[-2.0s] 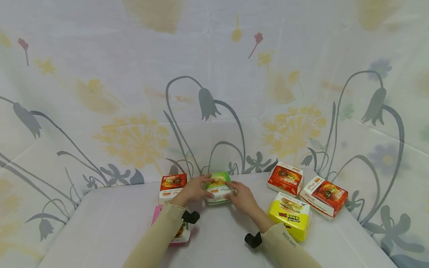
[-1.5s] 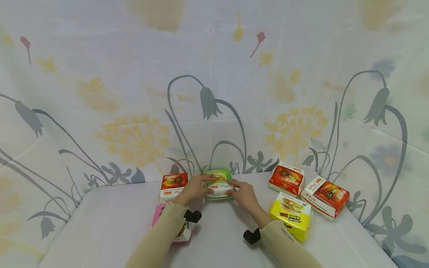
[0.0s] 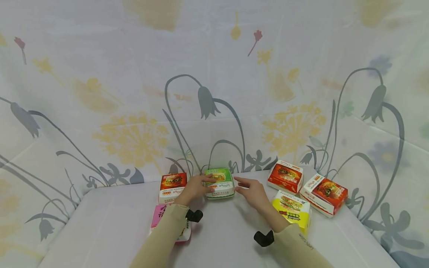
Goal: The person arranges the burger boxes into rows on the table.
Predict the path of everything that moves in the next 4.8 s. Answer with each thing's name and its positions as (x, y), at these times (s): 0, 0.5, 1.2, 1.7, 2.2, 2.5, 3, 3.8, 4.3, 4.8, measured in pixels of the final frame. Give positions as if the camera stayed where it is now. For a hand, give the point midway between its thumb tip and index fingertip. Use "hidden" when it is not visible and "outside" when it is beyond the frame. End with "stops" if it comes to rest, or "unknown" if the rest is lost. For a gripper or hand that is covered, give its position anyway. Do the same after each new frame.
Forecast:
yellow and white burger box: (290, 213) (290, 213) (290, 213) (288, 214) (282, 215) (274, 216) (255, 220) (231, 222) (227, 222) (226, 222)
right hand: (237, 182) (264, 181) (301, 197) (297, 204) (291, 204) (282, 206) (264, 209) (239, 210) (235, 209) (234, 210)

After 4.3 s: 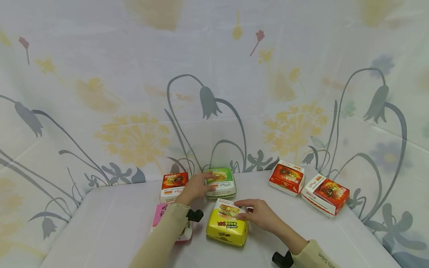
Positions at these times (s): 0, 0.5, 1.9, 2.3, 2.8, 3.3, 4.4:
left hand: (218, 183) (215, 184) (218, 213) (217, 212) (224, 215) stops

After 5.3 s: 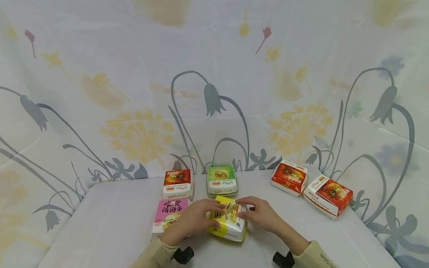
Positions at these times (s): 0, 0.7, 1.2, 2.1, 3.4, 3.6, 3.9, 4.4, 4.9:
right hand: (238, 207) (237, 211) (237, 213) (239, 217) (237, 219) (237, 219) (236, 220) (239, 221) (258, 198)

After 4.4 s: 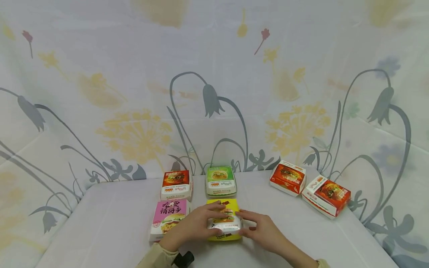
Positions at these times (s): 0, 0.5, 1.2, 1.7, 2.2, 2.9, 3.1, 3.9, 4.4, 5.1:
red and white burger box: (288, 178) (288, 178) (288, 178) (288, 178) (287, 178) (286, 178) (285, 179) (274, 181) (266, 182) (264, 181)
right hand: (238, 222) (256, 199) (295, 174) (300, 170) (298, 171) (297, 176) (295, 177) (284, 178) (276, 178) (275, 178)

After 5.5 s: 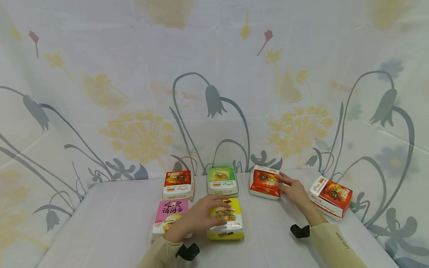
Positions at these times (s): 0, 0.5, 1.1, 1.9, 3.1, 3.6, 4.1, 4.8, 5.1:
left hand: (232, 214) (238, 195) (252, 174) (259, 174) (258, 179) (259, 179) (259, 177) (261, 180) (261, 182)

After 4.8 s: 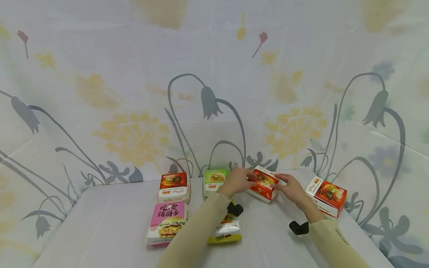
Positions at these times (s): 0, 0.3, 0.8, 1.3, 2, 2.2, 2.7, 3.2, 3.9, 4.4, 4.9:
left hand: (258, 181) (258, 183) (260, 184) (260, 183) (260, 184) (260, 184) (260, 185) (259, 184) (257, 180) (264, 188) (263, 191)
right hand: (274, 180) (274, 181) (276, 186) (276, 189) (277, 174) (276, 172) (271, 174) (273, 178) stops

